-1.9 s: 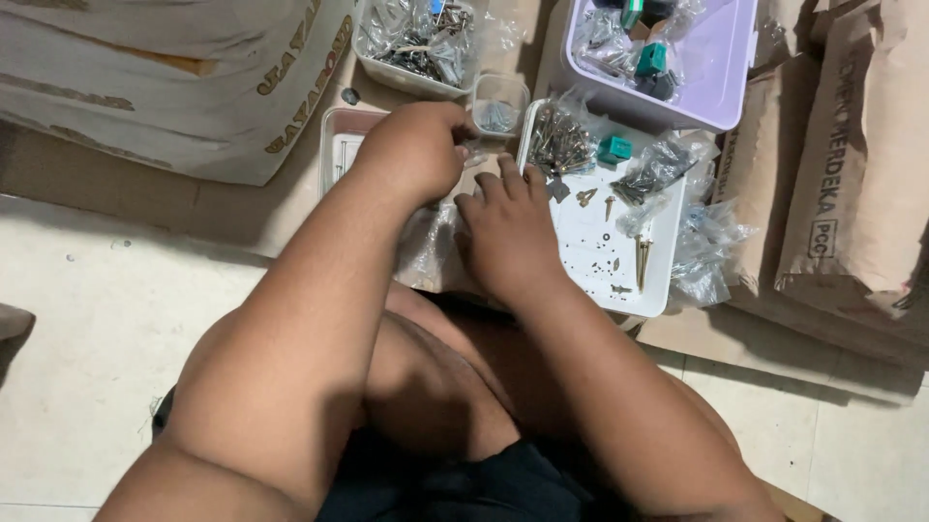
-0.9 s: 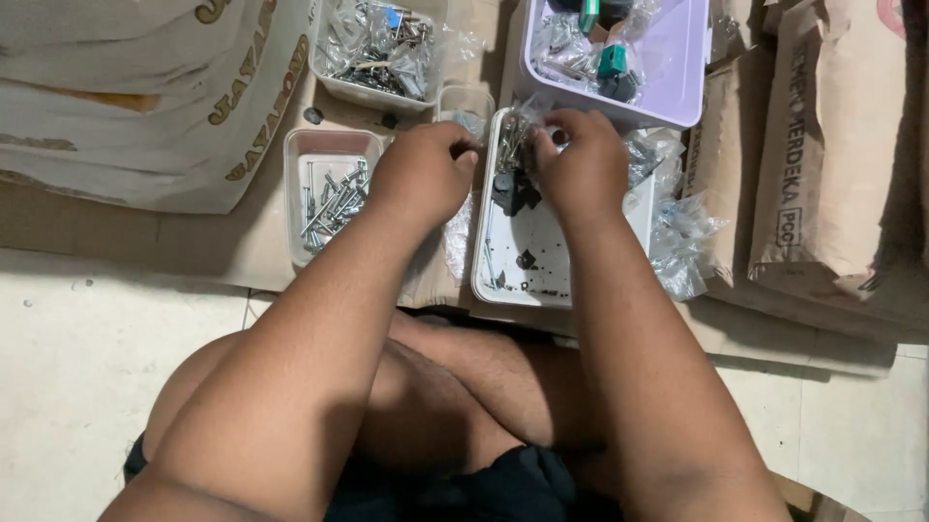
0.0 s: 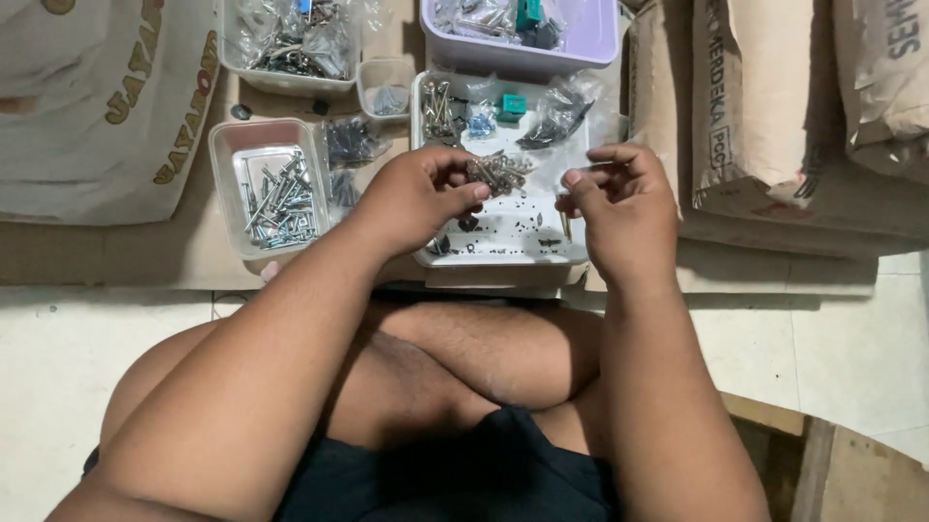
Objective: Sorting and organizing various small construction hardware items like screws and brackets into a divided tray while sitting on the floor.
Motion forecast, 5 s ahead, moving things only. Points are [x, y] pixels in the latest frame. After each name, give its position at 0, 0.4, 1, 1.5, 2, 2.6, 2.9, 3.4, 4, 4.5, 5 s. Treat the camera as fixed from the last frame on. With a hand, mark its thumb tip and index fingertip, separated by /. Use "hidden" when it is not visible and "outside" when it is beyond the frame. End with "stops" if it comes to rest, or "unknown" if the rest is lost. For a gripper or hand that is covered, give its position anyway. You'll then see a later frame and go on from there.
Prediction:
small clear plastic bolt bag: [505, 174] [483, 198] [479, 200] [494, 223] [514, 218] [506, 205] [511, 199] [535, 176] [513, 169] [506, 164] [502, 156]
left hand: [478, 194]/[472, 168] [453, 201]/[453, 189] [461, 196]/[463, 185] [483, 214]/[491, 199] [487, 214]/[499, 200] [483, 199]/[489, 189] [464, 216]/[481, 188] [453, 218]/[472, 184] [465, 191]/[462, 160] [459, 184]/[444, 135] [447, 170]/[440, 136]
right hand: [575, 173]/[594, 160] [532, 201]/[532, 190] [481, 230]/[481, 193] [497, 249]/[497, 212] [493, 240]/[488, 206] [509, 215]/[508, 222] [518, 200]/[514, 210] [569, 150]/[555, 165] [554, 159]/[547, 160] [556, 159]/[552, 158] [535, 183]/[545, 158]

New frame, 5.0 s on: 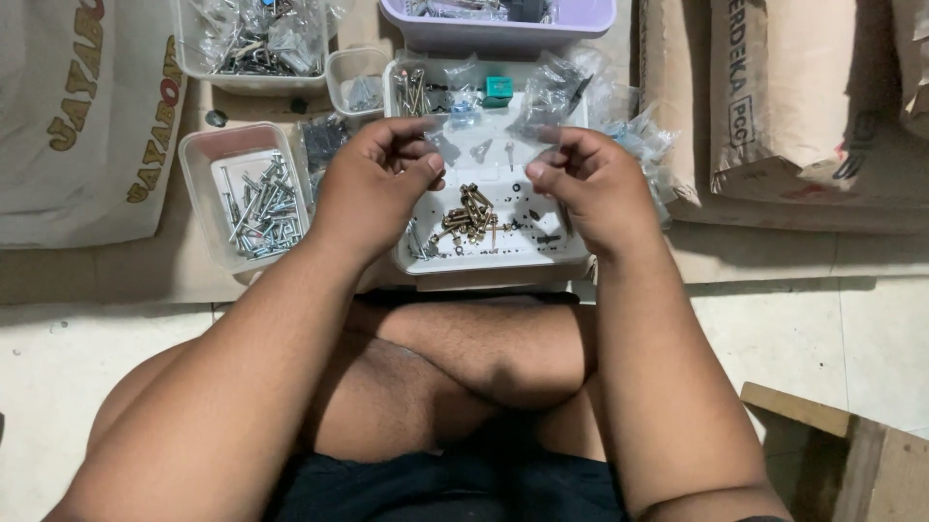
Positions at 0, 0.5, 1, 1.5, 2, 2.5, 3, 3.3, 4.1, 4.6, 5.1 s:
small clear plastic bolt bag: [491, 144] [485, 144] [500, 108] stops
brass bolt: hidden hidden hidden hidden [495, 189] [477, 199] [478, 195] [473, 199] [472, 202] [476, 203] [501, 192]
left hand: [431, 163]/[423, 125] [421, 157]/[415, 127] [437, 194]/[440, 167] [443, 209]/[449, 187] [452, 215]/[455, 191] [470, 212]/[472, 190] [466, 204]/[466, 192] [465, 207]/[468, 191] [466, 209]/[465, 192] [463, 212]/[464, 193] [447, 218]/[448, 195]
right hand: [532, 172]/[544, 142] [541, 149]/[542, 148] [554, 128]/[577, 113] [494, 210]/[487, 198] [518, 193]/[509, 170] [498, 200]/[496, 167] [498, 200]/[504, 174] [494, 198]/[486, 213] [489, 215]/[483, 214] [497, 212]/[492, 200] [518, 201]/[515, 189]

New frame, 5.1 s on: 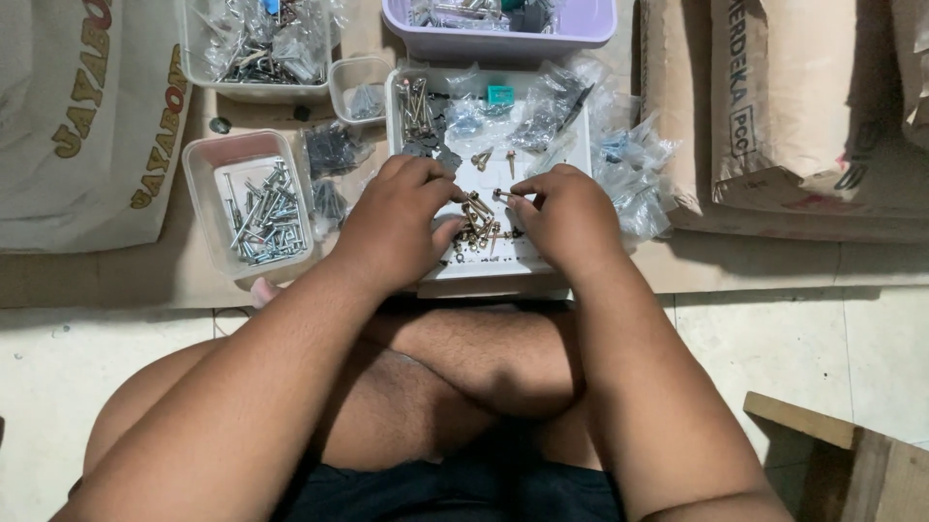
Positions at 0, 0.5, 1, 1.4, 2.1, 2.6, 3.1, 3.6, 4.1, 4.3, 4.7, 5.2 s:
brass bolt: hidden hidden hidden [475, 204] [487, 211] [479, 208] [480, 209] [487, 208] [514, 188] [513, 190] hidden hidden
left hand: [453, 222]/[453, 198] [448, 231]/[442, 193] [450, 233]/[443, 193] [456, 220]/[461, 187] [474, 220]/[474, 203] [471, 214]/[469, 207] [473, 218]/[470, 205] [464, 211]/[462, 203] [455, 227]/[454, 205] [456, 229]/[454, 206] [452, 232]/[453, 206] [438, 221]/[437, 194]
right hand: [523, 205]/[520, 193] [500, 209]/[500, 198] [495, 207]/[499, 202] [494, 211]/[497, 202] [504, 215]/[500, 179] [498, 215]/[524, 186] [496, 207]/[497, 175] [507, 218]/[501, 210] [531, 199]/[532, 191] [531, 201]/[532, 194] [508, 205]/[507, 193] [492, 218]/[494, 210]

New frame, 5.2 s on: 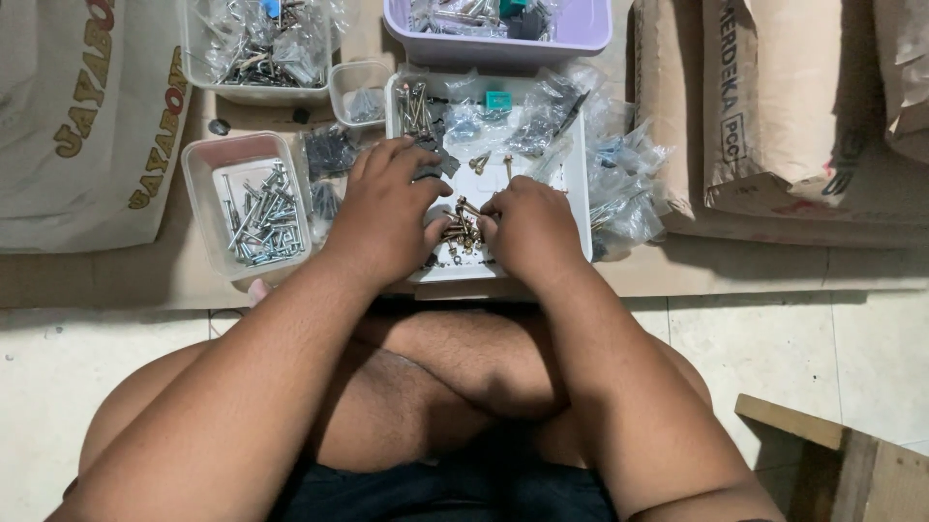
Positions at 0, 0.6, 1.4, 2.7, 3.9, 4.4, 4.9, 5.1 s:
brass bolt: hidden hidden hidden [471, 215] [470, 206] [475, 208] [528, 185] [516, 186]
left hand: [439, 222]/[438, 195] [443, 227]/[442, 200] [443, 225]/[443, 201] [460, 226]/[460, 203] [463, 219]/[464, 201] [462, 218]/[464, 200] [451, 225]/[453, 205] [452, 226]/[451, 207]
right hand: [492, 220]/[494, 212] [482, 208]/[485, 202] [477, 213]/[482, 207] [490, 221]/[486, 192] [492, 222]/[489, 211] [490, 221]/[487, 217] [542, 198]/[540, 189] [532, 199]/[533, 188]

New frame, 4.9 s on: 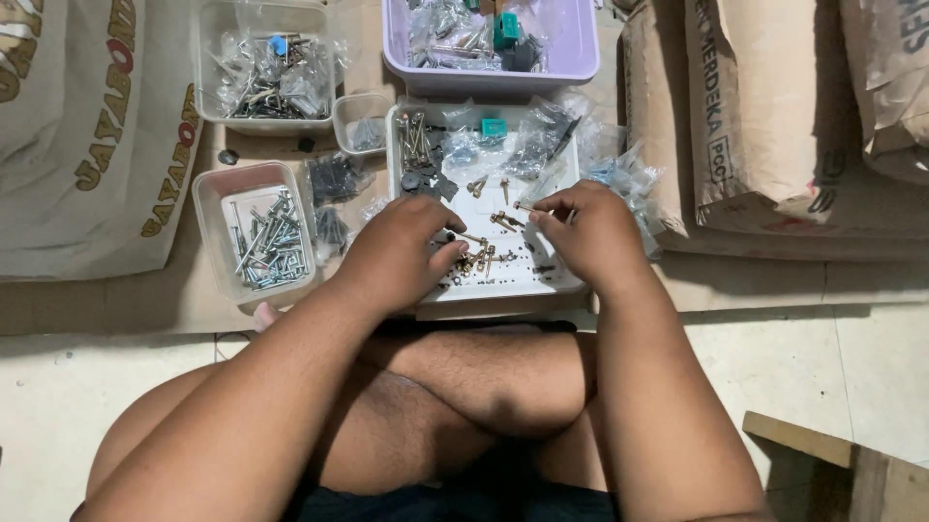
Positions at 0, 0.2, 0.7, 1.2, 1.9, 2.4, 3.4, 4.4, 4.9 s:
left hand: [453, 250]/[455, 230] [454, 251]/[453, 232] [456, 252]/[454, 237] [455, 257]/[452, 240] [456, 254]/[453, 238] [456, 258]/[452, 239] [436, 237]/[442, 224] [457, 237]/[453, 219] [458, 239]/[458, 222]
right hand: [542, 221]/[540, 212] [532, 221]/[533, 210] [528, 229]/[530, 222] [510, 199]/[518, 193] [542, 214]/[543, 210] [538, 223]/[539, 223] [496, 246]/[490, 229] [468, 220]/[466, 217] [489, 227]/[486, 230]

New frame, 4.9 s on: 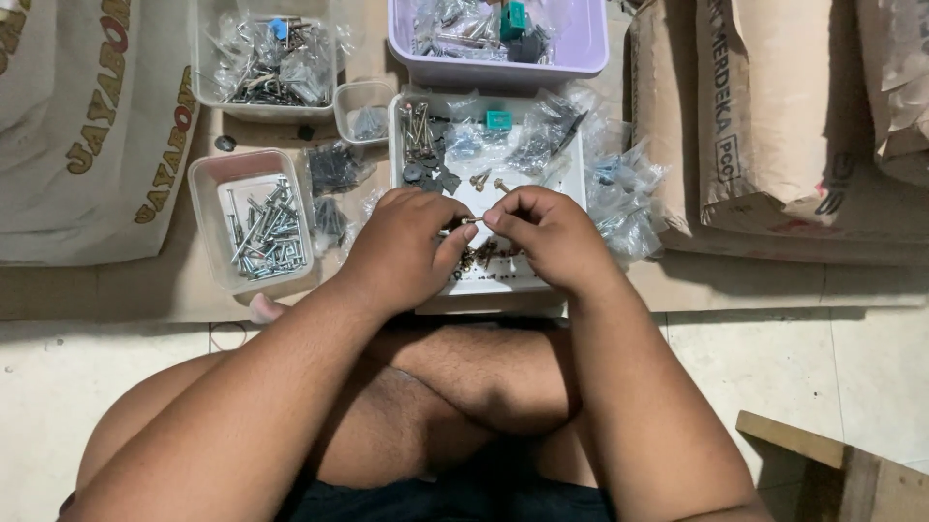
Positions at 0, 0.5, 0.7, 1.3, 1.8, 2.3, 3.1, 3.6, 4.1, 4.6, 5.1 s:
brass bolt: [472, 220] [483, 215] [536, 200] hidden hidden hidden hidden hidden hidden hidden hidden
short brass screw: [501, 186] [501, 186] [501, 186] [492, 185] [483, 188] [473, 192] hidden hidden hidden hidden hidden
left hand: [463, 233]/[463, 217] [460, 234]/[460, 213] [456, 238]/[455, 218] [459, 249]/[457, 231] [459, 250]/[456, 232] [458, 246]/[457, 232] [446, 223]/[443, 208] [449, 223]/[448, 209] [450, 234]/[445, 218] [440, 267]/[427, 263] [428, 258]/[426, 257]
right hand: [494, 223]/[491, 225] [501, 221]/[500, 216] [552, 205]/[552, 205] [502, 195]/[504, 189] [495, 205]/[476, 176] [485, 200]/[487, 189] [473, 203]/[476, 193] [481, 202]/[483, 196] [482, 201]/[482, 192] [384, 132]/[386, 117] [375, 111]/[372, 109]

